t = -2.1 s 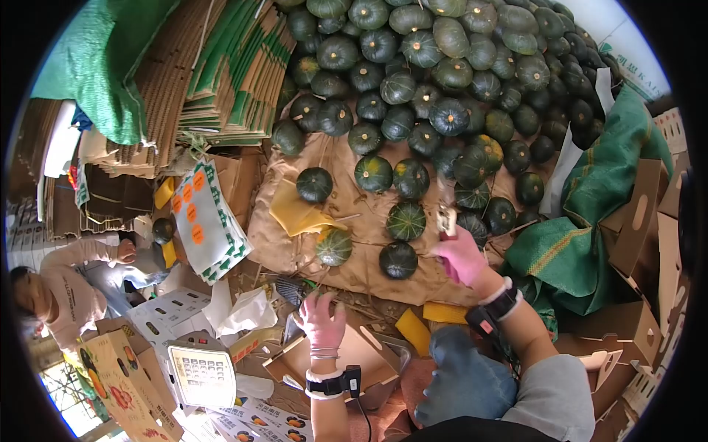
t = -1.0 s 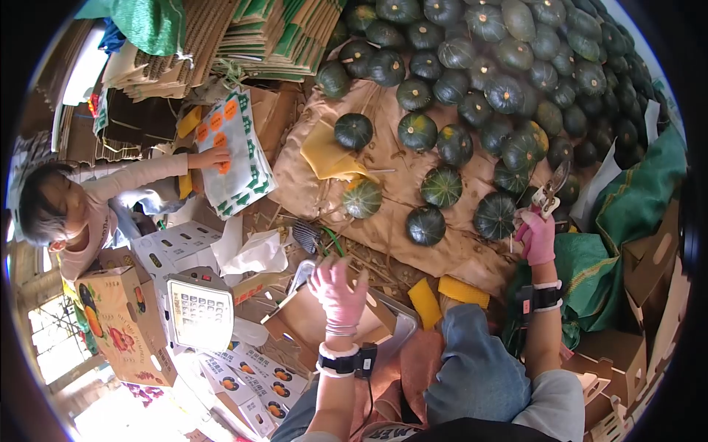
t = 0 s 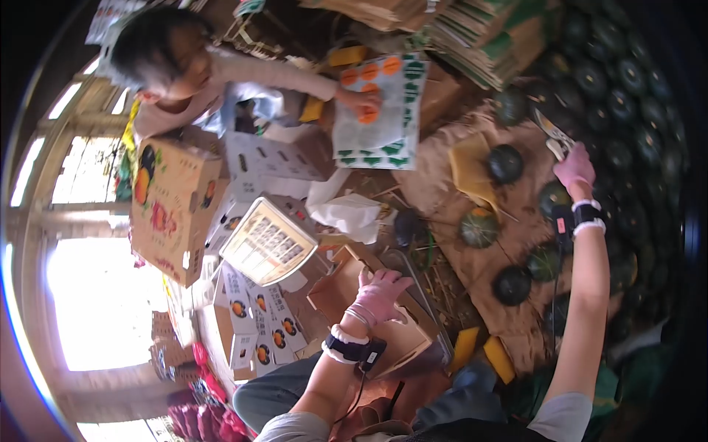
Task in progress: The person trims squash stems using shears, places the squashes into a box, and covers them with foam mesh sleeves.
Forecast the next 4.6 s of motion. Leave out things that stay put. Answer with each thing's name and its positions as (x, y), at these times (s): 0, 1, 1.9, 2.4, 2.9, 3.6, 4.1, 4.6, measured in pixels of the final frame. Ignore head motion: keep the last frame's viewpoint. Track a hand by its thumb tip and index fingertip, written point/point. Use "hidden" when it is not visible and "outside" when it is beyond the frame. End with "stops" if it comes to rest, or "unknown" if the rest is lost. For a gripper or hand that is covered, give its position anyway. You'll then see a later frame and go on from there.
pruning shears: (556, 141) (512, 325) (612, 198) (596, 111) (581, 123) (517, 185) (559, 156) (586, 188)
green squash: hidden (466, 325) (391, 304) stops
dark squash with orange spot: hidden hidden hidden hidden hidden hidden (542, 182) (400, 308)
left hand: (403, 313)/(409, 280) (451, 340)/(476, 301) (381, 304)/(375, 292) (370, 298)/(374, 284) (384, 307)/(373, 288) (389, 321)/(384, 302) (440, 316)/(441, 300) (394, 324)/(422, 295)
right hand: (562, 162)/(574, 148) (484, 349)/(502, 301) (594, 220)/(601, 217) (586, 137)/(587, 136) (576, 152)/(578, 151) (527, 204)/(539, 189) (552, 184)/(565, 183) (588, 209)/(592, 209)

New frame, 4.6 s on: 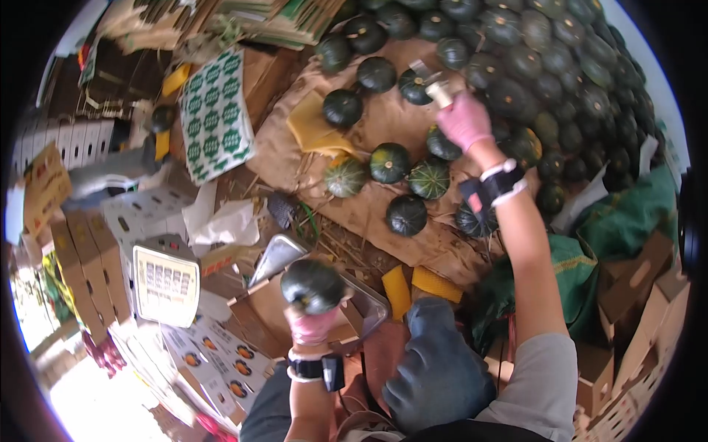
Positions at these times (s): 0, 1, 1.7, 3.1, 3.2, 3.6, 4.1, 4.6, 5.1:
pruning shears: (435, 88) (424, 99) (578, 248) (535, 251) (499, 276) (558, 204) (572, 184) (547, 179) (497, 284)
dark squash with orange spot: (312, 285) (260, 303) (266, 300) (260, 300) stops
small dark green squash: hidden hidden (540, 230) (504, 269) (458, 296) (291, 325) (265, 335) (269, 332) (266, 341)
green squash with yellow patch: hidden hidden (550, 197) (550, 197) (550, 197) (550, 197) (550, 197) (519, 236) (471, 283)
left hand: (290, 303)/(306, 264) (257, 301)/(237, 304) (307, 302)/(280, 287) (469, 316)/(452, 274) (467, 322)/(448, 267) (283, 318)/(276, 308) (276, 329)/(258, 328) (267, 334)/(252, 327) (456, 326)/(447, 270)
right hand: (445, 106)/(453, 105) (436, 109)/(444, 99) (560, 247)/(559, 252) (507, 275)/(512, 250) (480, 307)/(484, 272) (544, 218)/(549, 218) (551, 198)/(554, 185) (538, 200)/(548, 190) (481, 318)/(478, 275)

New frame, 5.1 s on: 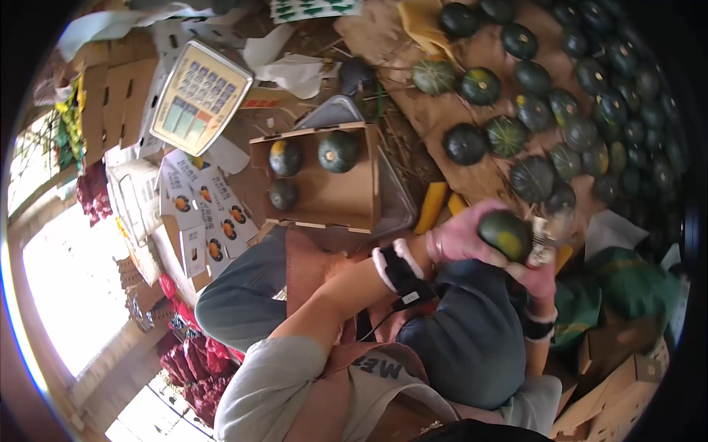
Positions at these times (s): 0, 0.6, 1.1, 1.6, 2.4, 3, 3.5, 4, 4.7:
pruning shears: (541, 241) (560, 243) (546, 236) (586, 264) (561, 250) (526, 232) (536, 211) hidden hidden
green squash with yellow patch: (504, 235) (335, 197) (316, 187) stops
green squash: (544, 253) (544, 253) (544, 253) (544, 253) (521, 246) (495, 239) (354, 195) (340, 201) (340, 201)
yellow foam mesh sleeve: (457, 204) (457, 204) (457, 204) (457, 204) (457, 204) (457, 204) (457, 204) (457, 204) (582, 271)
left hand: (494, 258)/(503, 202) (340, 203)/(324, 182) (297, 190)/(282, 183) (266, 169)/(253, 153) (386, 233)/(380, 210) (481, 262)/(477, 197) (344, 196)/(336, 184) (386, 250)/(382, 241) (322, 218)/(324, 204)
right hand: (514, 265)/(526, 224) (544, 254)/(541, 249) (530, 248)/(532, 242) (566, 262)/(568, 265) (536, 251)/(548, 239) (498, 265)/(504, 229) (517, 223)/(526, 214) (471, 216)/(491, 203) (573, 278)/(591, 268)

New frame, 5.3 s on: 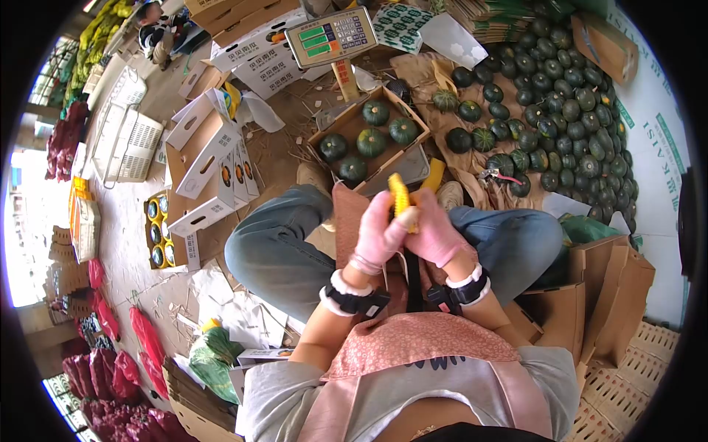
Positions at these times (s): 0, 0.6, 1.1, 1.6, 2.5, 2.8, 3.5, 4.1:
green squash with yellow patch: (371, 141) (371, 141) (371, 141) (371, 141) (404, 137) (399, 138) (400, 136) (373, 146)
yellow foam mesh sleeve: (402, 202) (393, 197) (409, 196) (388, 168) (403, 132) (399, 135) (401, 131) (373, 146)
left hand: (416, 214)/(406, 207) (380, 200)/(387, 194) (403, 199)/(395, 190) (365, 148)/(377, 154) (384, 118)/(384, 120) (376, 124)/(374, 126) (403, 149)/(398, 116) (361, 160)/(368, 123)
right hand: (400, 222)/(414, 204) (412, 205)/(409, 191) (404, 191)/(401, 180) (406, 138)/(392, 144) (414, 112)/(417, 114) (417, 109)/(422, 110) (418, 134)/(410, 115) (428, 172)/(426, 172)

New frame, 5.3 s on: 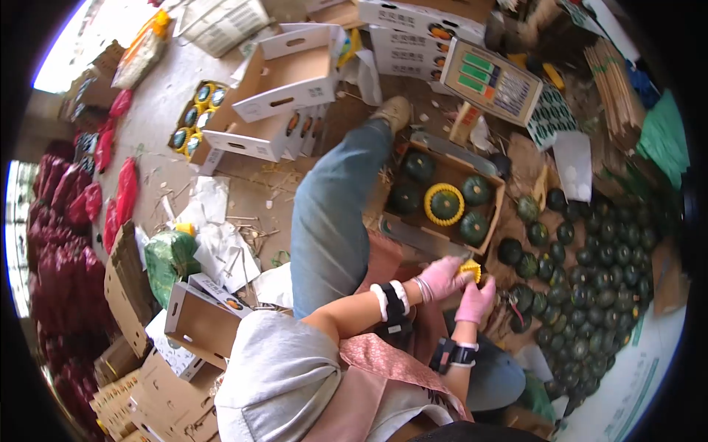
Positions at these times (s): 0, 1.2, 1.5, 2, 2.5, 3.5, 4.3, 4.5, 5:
green squash: (477, 190) (477, 190) (477, 190) (477, 190) (446, 207) (442, 195) (486, 194) (480, 194) (479, 196)
yellow foam mesh sleeve: (471, 271) (426, 291) (470, 219) (462, 205) (450, 200) (446, 190) (484, 186) (479, 189) (479, 196)
left hand: (466, 275)/(459, 266) (439, 250)/(443, 252) (470, 208)/(465, 204) (462, 187)/(458, 185) (444, 179)/(445, 176) (439, 209)/(445, 175) (464, 194)/(457, 170) (445, 225)/(457, 184) (450, 221)/(462, 191)
right hand: (467, 276)/(474, 274) (446, 312)/(431, 295) (504, 219)/(495, 216) (479, 205)/(485, 198) (471, 197)/(474, 194) (454, 210)/(462, 191) (472, 201)/(504, 180) (469, 206)/(490, 182) (534, 297)/(546, 285)

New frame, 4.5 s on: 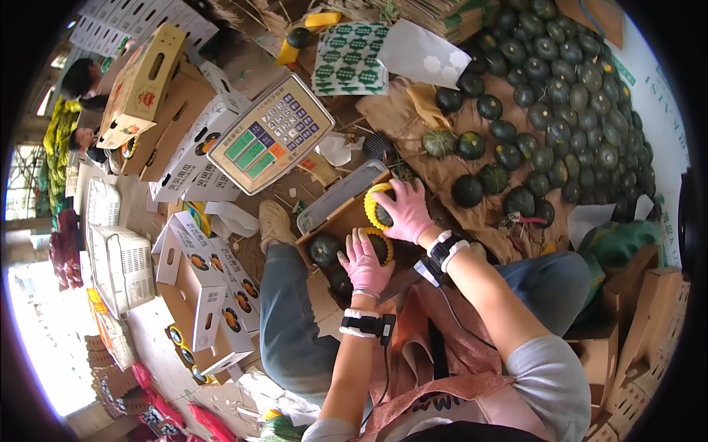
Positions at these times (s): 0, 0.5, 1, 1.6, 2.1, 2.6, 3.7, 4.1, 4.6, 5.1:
yellow foam mesh sleeve: hidden hidden hidden hidden (543, 241) hidden (467, 279) (413, 255) (451, 295) (453, 337)
green woven sack: (614, 245) (614, 245) (614, 245) (577, 285) (563, 272) (602, 323) stops
left hand: (391, 261)/(359, 228) (385, 268)/(361, 243) (409, 326)/(400, 301) (393, 346)/(381, 327) (396, 338)/(386, 317) (395, 340)/(386, 321) (461, 437)/(449, 418) (376, 387)/(365, 382) (407, 399)/(410, 386) (398, 410)/(413, 398)
right hand: (388, 229)/(377, 193) (503, 289)/(505, 261) (556, 357)/(555, 350) (544, 283)/(545, 280) (542, 303)/(542, 302) (550, 241)/(547, 239) outside/(463, 415) (397, 371)/(392, 369) (432, 383)/(421, 367) (444, 395)/(428, 390)

